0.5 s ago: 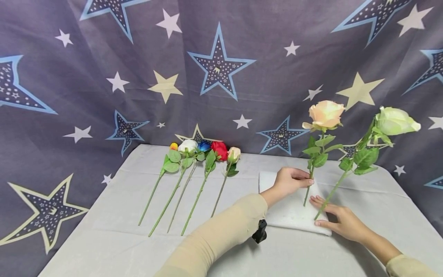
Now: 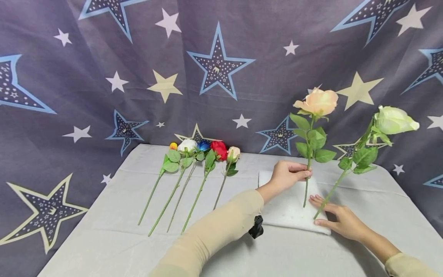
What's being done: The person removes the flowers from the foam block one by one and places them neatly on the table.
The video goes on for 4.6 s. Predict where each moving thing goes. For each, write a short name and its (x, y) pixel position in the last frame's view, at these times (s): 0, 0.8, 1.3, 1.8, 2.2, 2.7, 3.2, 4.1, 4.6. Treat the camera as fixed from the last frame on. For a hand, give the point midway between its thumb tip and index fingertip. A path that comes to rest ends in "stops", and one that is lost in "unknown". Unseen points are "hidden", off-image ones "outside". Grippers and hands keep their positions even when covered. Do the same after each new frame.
peach rose: (311, 142) (292, 150) (275, 156) (261, 168) (251, 174) (238, 173) stops
left hand: (306, 171) (286, 175) (266, 179) (250, 188) (241, 194) (229, 192) (228, 192) (235, 177) (260, 173)

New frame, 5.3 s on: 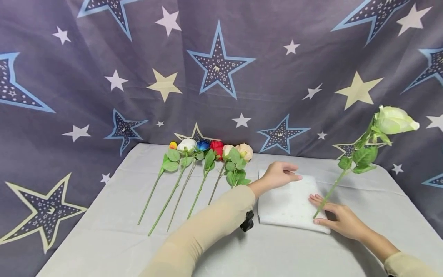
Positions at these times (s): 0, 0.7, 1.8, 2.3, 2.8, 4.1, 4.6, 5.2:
pale green rose: (361, 151) (361, 151) (352, 151) (343, 150) (333, 147) (329, 148) (322, 138) (296, 146)
left hand: (295, 172) (327, 172) (332, 180) (325, 179) (319, 176) (318, 182) (311, 171) (283, 174)

